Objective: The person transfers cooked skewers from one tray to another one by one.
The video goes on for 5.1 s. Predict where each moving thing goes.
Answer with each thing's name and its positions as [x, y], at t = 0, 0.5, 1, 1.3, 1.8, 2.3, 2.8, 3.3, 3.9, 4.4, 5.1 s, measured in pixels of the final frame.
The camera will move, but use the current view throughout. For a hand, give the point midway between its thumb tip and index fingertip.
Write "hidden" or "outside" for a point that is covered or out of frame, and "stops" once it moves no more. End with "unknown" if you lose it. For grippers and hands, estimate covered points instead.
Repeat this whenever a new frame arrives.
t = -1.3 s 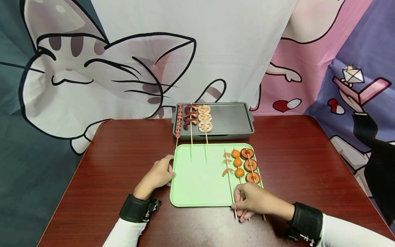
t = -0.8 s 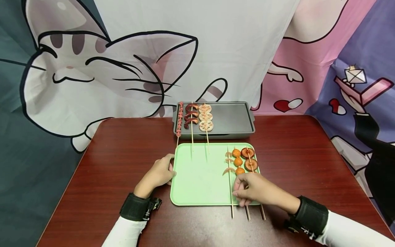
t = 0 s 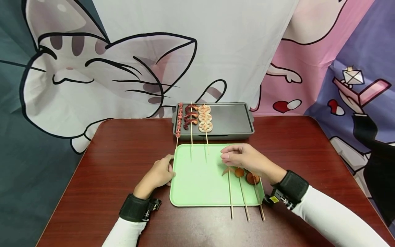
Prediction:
lotus root skewer: [206, 127] [206, 127] [206, 127] [206, 127] [206, 127] [208, 124] [212, 131] [214, 144] [215, 156] [217, 165] [217, 174]
right hand: [218, 155] [207, 149] [204, 146] [203, 145] [203, 146] [205, 147] [209, 157] [214, 173] [216, 187] [217, 198] [216, 206]

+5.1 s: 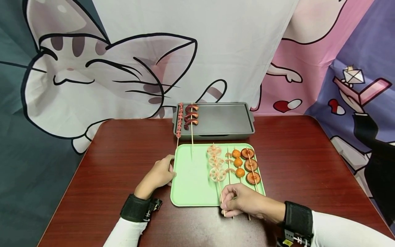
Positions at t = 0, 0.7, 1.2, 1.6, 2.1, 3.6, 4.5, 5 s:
right hand: [217, 206] [214, 207] [214, 208] [216, 202] [222, 185] [256, 169] [254, 172] [253, 172]

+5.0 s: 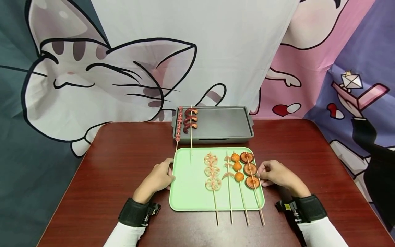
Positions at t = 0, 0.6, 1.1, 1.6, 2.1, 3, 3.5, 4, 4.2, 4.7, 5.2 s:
left hand: [171, 168] [167, 163] [168, 141] [184, 138] [189, 145] [189, 145] [188, 142] [186, 143] [187, 144] [188, 151] [189, 159]

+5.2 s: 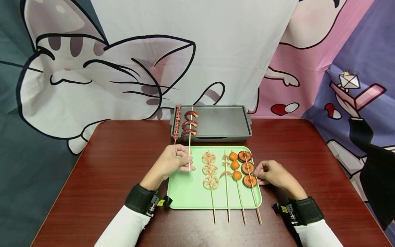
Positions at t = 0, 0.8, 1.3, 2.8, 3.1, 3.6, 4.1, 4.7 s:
octopus tentacle skewer: [190, 134] [190, 145] [190, 153] [190, 175] stops
left hand: [187, 157] [186, 172] [186, 182] [187, 203] [188, 203] [189, 203] [184, 193] [170, 164]

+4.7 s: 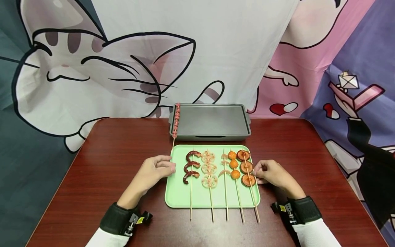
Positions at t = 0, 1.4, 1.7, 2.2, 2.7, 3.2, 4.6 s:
red meat skewer: [176, 125] [176, 125] [176, 125] [176, 125] [176, 126] [178, 130] [176, 165]
left hand: [168, 163] [170, 143] [171, 144] [171, 146] [171, 151] [172, 157] [171, 199]

